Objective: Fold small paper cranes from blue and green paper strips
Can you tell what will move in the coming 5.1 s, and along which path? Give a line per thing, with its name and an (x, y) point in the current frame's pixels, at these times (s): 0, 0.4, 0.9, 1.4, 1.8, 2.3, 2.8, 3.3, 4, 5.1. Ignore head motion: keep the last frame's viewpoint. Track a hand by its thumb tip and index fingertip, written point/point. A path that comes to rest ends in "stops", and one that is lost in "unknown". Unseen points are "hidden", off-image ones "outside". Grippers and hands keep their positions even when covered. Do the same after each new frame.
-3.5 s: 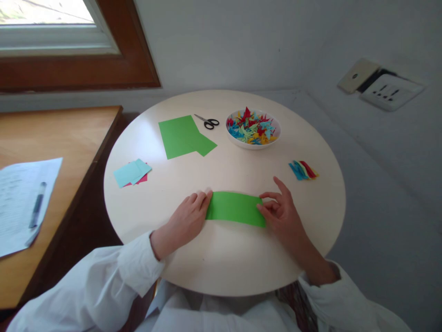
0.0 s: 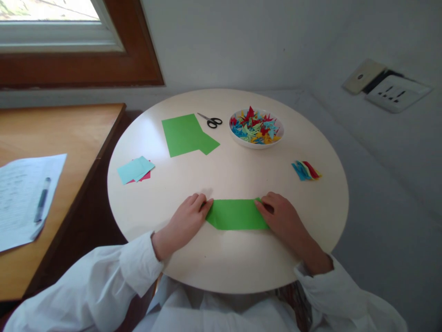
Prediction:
green rectangular paper strip: (241, 214) (240, 216) (243, 216) (249, 207) (241, 155) (207, 138) (207, 144) stops
small folded green paper square: (211, 217) (210, 217) (210, 216) (210, 213) (206, 207) (208, 206) (207, 207) (210, 196) (219, 159) (221, 163)
left hand: (206, 209)/(212, 204) (205, 209)/(211, 204) (206, 209)/(213, 204) (200, 209)/(215, 200) (209, 214)/(206, 187) (209, 217)/(208, 197) (209, 217)/(207, 201) (206, 197)/(208, 192) (218, 156)/(217, 153) (217, 157)/(218, 154)
right hand: (257, 202)/(263, 213) (257, 205)/(261, 217) (259, 205)/(265, 216) (267, 197)/(277, 211) (258, 143)/(268, 159) (223, 129)/(221, 136) (236, 143)/(233, 146) (222, 173)/(218, 172) (232, 153)/(224, 152) (223, 164)/(225, 155)

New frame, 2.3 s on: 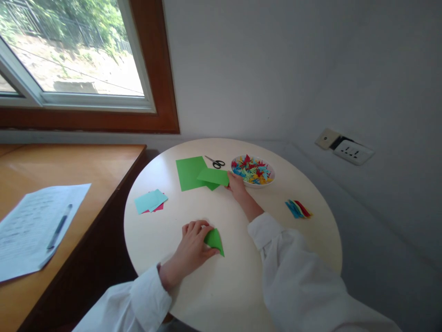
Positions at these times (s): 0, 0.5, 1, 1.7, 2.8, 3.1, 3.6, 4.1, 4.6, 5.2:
small folded green paper square: (214, 240) (214, 241) (217, 229) (225, 195) (227, 199) (228, 199) (227, 203) (224, 203) (225, 204) (229, 208)
left hand: (215, 251)/(215, 230) (215, 251)/(214, 234) (213, 230)/(215, 225) (225, 193)/(223, 190) (224, 194)/(224, 191) (225, 195)/(225, 190) (225, 198)/(225, 193) (224, 193)/(222, 190) (227, 201)/(222, 188) (227, 217)/(227, 213)
right hand: (227, 170)/(226, 176) (238, 182)/(236, 184) (228, 208)/(224, 206) (236, 191)/(229, 190) (228, 200)/(230, 192) (230, 197)/(231, 190) (232, 196)/(231, 189) (234, 200)/(227, 198) (235, 203)/(227, 200) (240, 208)/(231, 205)

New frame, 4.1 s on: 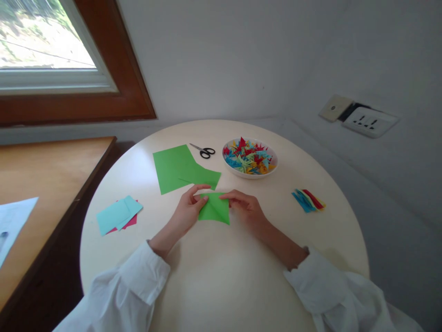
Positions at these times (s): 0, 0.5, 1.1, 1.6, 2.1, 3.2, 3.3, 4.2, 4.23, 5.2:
small folded green paper square: (215, 207) (217, 208) (224, 210) (224, 210) (221, 205) (222, 211) stops
left hand: (214, 196)/(211, 189) (219, 206)/(212, 186) (221, 223)/(221, 216) (220, 221)/(219, 218) (215, 214)/(217, 218) (217, 217)/(212, 227) (217, 217)/(212, 227) (214, 217)/(220, 204) stops
right hand: (228, 202)/(218, 201) (230, 205)/(219, 202) (237, 208)/(226, 206) (234, 213)/(226, 213) (231, 209)/(229, 213) (226, 207)/(230, 212) (226, 207)/(230, 212) (225, 206)/(230, 211) (225, 206)/(230, 211) (222, 210)/(225, 203)

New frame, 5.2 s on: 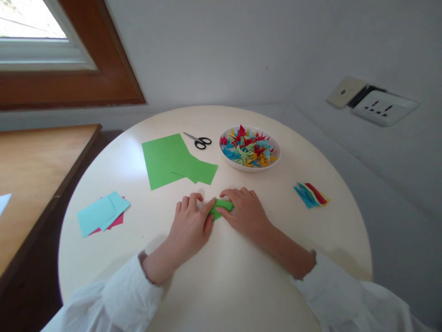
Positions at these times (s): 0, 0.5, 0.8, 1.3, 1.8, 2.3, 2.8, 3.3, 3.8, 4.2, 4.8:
left hand: (210, 214)/(215, 199) (210, 215)/(214, 199) (210, 215)/(214, 199) (207, 213)/(214, 199) (205, 208)/(215, 200) (203, 210)/(216, 200) (207, 209)/(216, 200) (212, 220)/(215, 200) (210, 223)/(215, 200) (204, 224)/(214, 197) (205, 222)/(216, 206)
right hand: (218, 207)/(221, 198) (230, 202)/(230, 193) (238, 199)/(231, 192) (235, 221)/(219, 215) (222, 230)/(212, 219) (214, 240)/(206, 225) (217, 236)/(212, 220) (223, 227)/(218, 218) (232, 218)/(226, 211) (233, 216)/(228, 210) (229, 214)/(227, 203)

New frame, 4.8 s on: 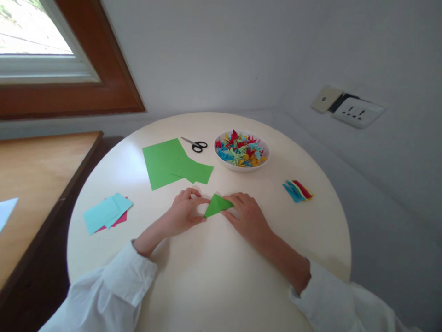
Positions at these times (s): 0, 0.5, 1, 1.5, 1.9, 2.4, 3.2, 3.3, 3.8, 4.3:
small folded green paper square: (218, 205) (218, 206) (212, 207) (214, 189) (208, 186) stops
left hand: (203, 218)/(213, 204) (202, 210)/(208, 211) (199, 204)/(201, 206) (201, 203)/(207, 197) (199, 199)/(203, 194) (196, 196)/(200, 194) (199, 190)/(194, 190) (199, 189)/(195, 190) (198, 188)/(194, 190) (200, 195)/(197, 195)
right hand: (225, 210)/(223, 200) (220, 213)/(219, 202) (225, 221)/(213, 206) (227, 196)/(217, 185) (221, 188)/(210, 180) (222, 192)/(213, 183) (218, 190)/(219, 189) (219, 189)/(219, 190) (218, 188)/(219, 191) (213, 198)/(217, 193)

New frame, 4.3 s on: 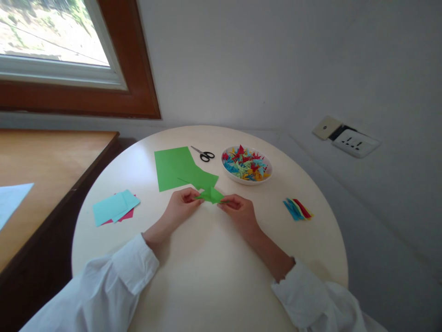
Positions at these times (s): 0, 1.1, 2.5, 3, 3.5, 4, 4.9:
small folded green paper square: (211, 195) (215, 202) stops
left hand: (206, 201)/(202, 201) (209, 205)/(209, 204) (213, 208)/(208, 208) (215, 212)/(207, 211) (214, 212)/(206, 211) (212, 210)/(203, 207) (213, 210)/(211, 203)
right hand: (217, 205)/(221, 201) (217, 208)/(223, 200) (218, 206)/(218, 196) (214, 209)/(218, 197) (216, 207)/(218, 196) (224, 199)/(220, 194) (217, 207)/(218, 195)

